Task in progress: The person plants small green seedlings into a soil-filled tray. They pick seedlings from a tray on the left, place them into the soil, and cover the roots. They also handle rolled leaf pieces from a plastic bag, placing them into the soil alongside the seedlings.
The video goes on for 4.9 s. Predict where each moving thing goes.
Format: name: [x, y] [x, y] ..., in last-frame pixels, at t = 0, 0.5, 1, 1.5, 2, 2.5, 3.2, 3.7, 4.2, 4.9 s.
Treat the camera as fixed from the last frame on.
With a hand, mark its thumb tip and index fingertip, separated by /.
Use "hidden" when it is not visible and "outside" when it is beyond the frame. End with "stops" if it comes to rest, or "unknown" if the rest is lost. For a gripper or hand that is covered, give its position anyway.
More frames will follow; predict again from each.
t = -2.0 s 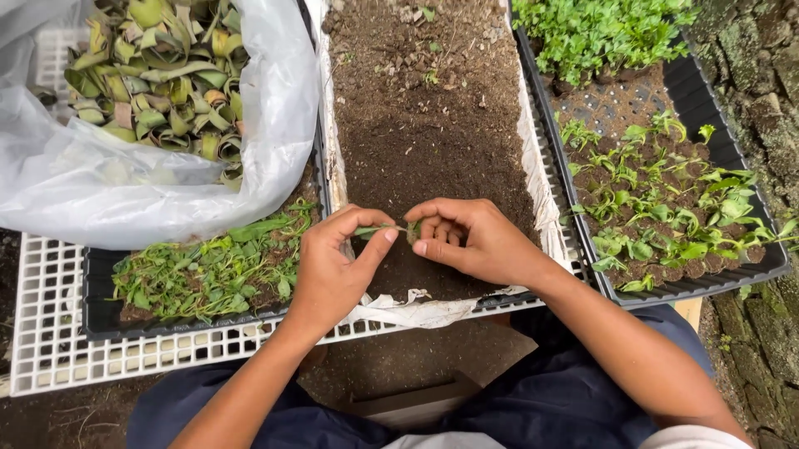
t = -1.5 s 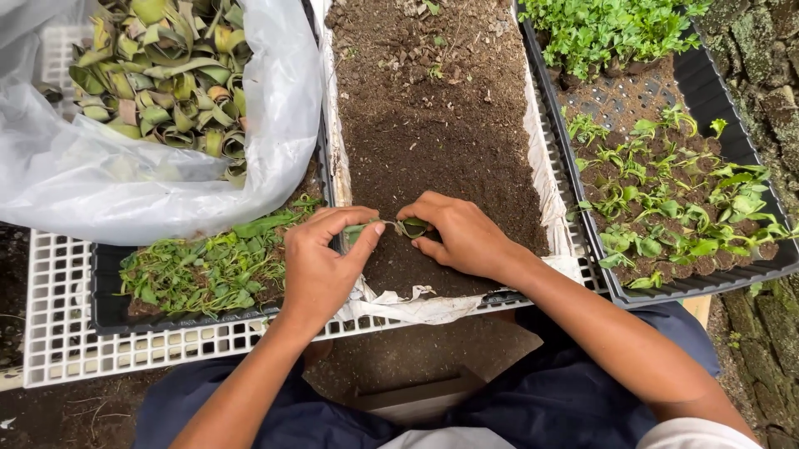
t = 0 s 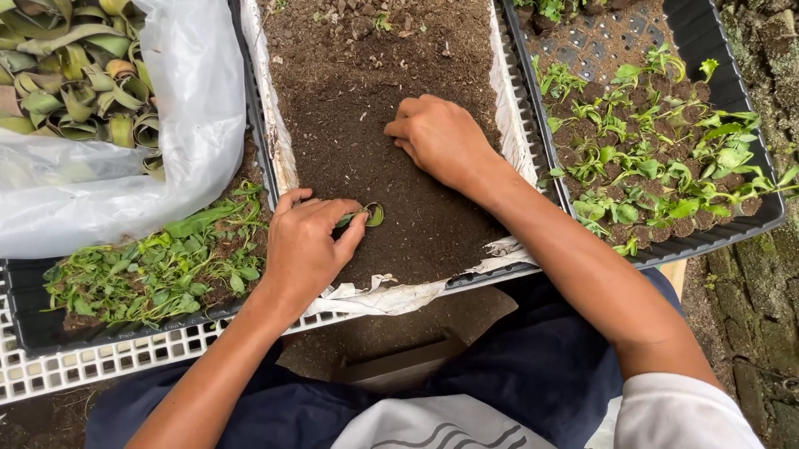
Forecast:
left hand: [361, 215]/[358, 212] [354, 211]/[354, 207] [356, 213]/[356, 211] [355, 213]/[356, 208] [351, 212]/[354, 207] [351, 211]/[356, 205] [355, 217]/[358, 212] [347, 208]/[350, 203] stops
right hand: [402, 141]/[394, 136] [396, 190]/[413, 153] [389, 186]/[384, 193] [433, 125]/[418, 157] [446, 132]/[407, 162] [389, 230]/[363, 217] [395, 234]/[372, 224] [367, 242]/[391, 199] [371, 218]/[354, 197] [363, 209]/[358, 198]

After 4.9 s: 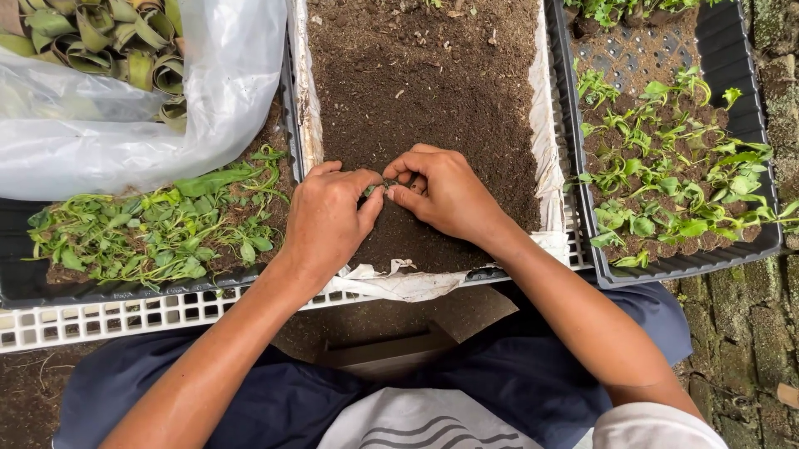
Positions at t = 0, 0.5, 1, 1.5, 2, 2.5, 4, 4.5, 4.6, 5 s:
rolled green leaf ring: [388, 187] [388, 191] [392, 190] [385, 187] [418, 165] hidden hidden hidden hidden hidden
left hand: [378, 190]/[382, 183] [377, 193]/[386, 176] [377, 186]/[386, 178] [383, 188]/[388, 184] [403, 149]/[409, 144] [674, 48]/[671, 59] [331, 188]/[333, 171] [43, 37]/[37, 3] [40, 17]/[43, 10] [59, 63]/[43, 50]
right hand: [392, 190]/[387, 178] [392, 195]/[387, 178] [389, 204]/[387, 178] [390, 193]/[386, 180] [460, 238]/[450, 202] [500, 268]/[498, 253] [433, 191]/[427, 166] [431, 202]/[426, 168] [430, 204]/[425, 175] [429, 203]/[423, 189]

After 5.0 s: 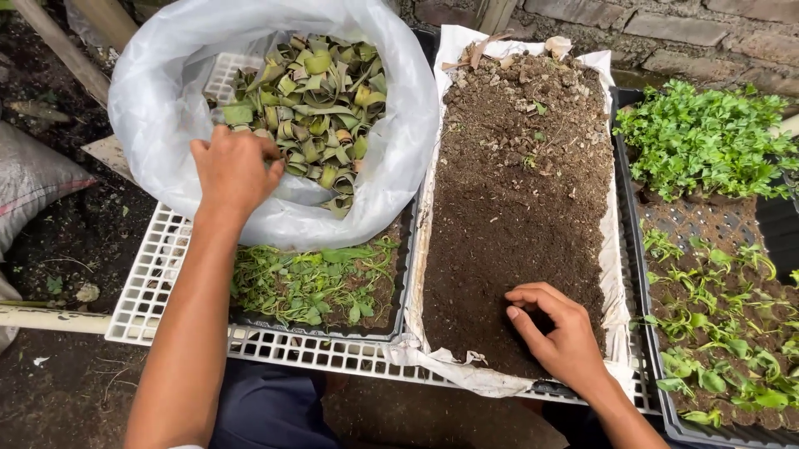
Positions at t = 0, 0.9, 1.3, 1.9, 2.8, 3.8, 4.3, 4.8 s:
olive-green rolled leaf piece: hidden [244, 130] [442, 264] hidden hidden hidden hidden hidden
left hand: [279, 163]/[273, 154] [241, 131]/[238, 123] [435, 259]/[440, 251] [310, 167]/[304, 146] [317, 206]/[325, 200] [278, 151]/[245, 111] [321, 138]/[319, 100] [295, 115]/[284, 92]
right hand: [510, 310]/[505, 298] [510, 318]/[505, 308] [504, 331]/[514, 283] [514, 342]/[512, 306] [504, 334]/[497, 318] [491, 334]/[484, 316] stops

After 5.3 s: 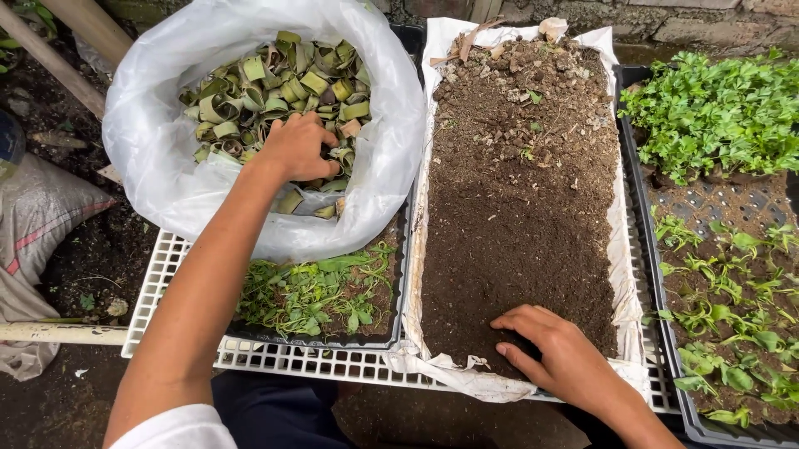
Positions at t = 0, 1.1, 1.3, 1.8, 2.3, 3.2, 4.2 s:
pale green rolled leaf ring: hidden hidden hidden [327, 136] [489, 288] [513, 336] [483, 281]
left hand: [338, 171]/[337, 143] [344, 154]/[326, 142] [348, 152]/[334, 138] [321, 136]/[323, 137] [477, 305]/[486, 294] [527, 353]/[522, 343] [399, 337]/[395, 289]
right hand: [498, 348]/[491, 326] [504, 354]/[497, 334] [504, 354]/[497, 334] [505, 358]/[497, 338] [503, 353]/[525, 295] [521, 368]/[527, 323] [470, 304]/[469, 277]

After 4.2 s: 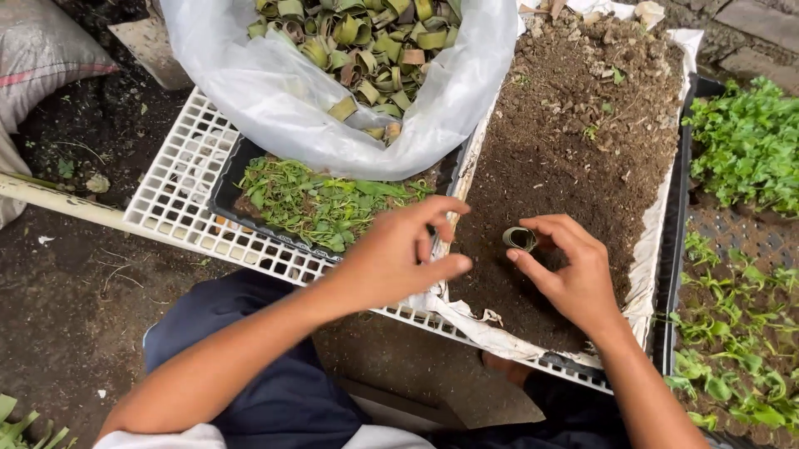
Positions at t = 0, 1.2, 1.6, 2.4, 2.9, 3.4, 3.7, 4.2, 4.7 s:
small thin-stemmed green seedling: hidden [394, 170] [478, 228] [519, 231] [489, 188] [545, 216] [544, 216] [537, 212] [536, 208]
left hand: [456, 259]/[456, 214] [394, 178]/[399, 174] [480, 236]/[489, 233] [527, 251]/[533, 253] [494, 194]/[502, 183] [541, 210]/[550, 207] [538, 217]/[543, 211] [531, 218]/[535, 211] [528, 212]/[531, 212]
right hand: [514, 253]/[522, 226] [517, 243]/[522, 221] [509, 253]/[519, 217] [536, 268]/[528, 258] [568, 253]/[554, 232] [524, 283]/[543, 251] [508, 287]/[513, 281] [619, 203]/[605, 200] [666, 217]/[627, 222]

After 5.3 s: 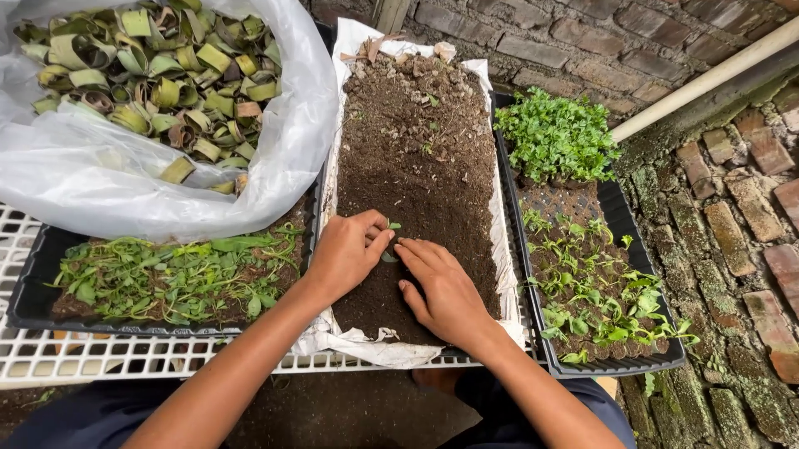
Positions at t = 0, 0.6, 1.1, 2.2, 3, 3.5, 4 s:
pale green rolled leaf ring: [390, 254] [390, 254] [390, 254] [390, 254] [390, 254] [410, 265] [420, 254]
small thin-stemmed green seedling: [393, 227] [396, 230] [395, 231] [395, 237] [402, 227] [413, 242] [426, 244]
left hand: [389, 234]/[391, 234] [391, 237]/[390, 237] [390, 238]/[390, 237] [392, 243]/[391, 242] [394, 235]/[397, 232] [415, 244]/[419, 242] [437, 264]/[434, 247]
right hand: [405, 283]/[396, 251] [402, 289]/[389, 270] [410, 277]/[401, 270] [402, 257]/[397, 254] [428, 247]/[422, 231] [414, 262]/[403, 248] [431, 270]/[423, 240]

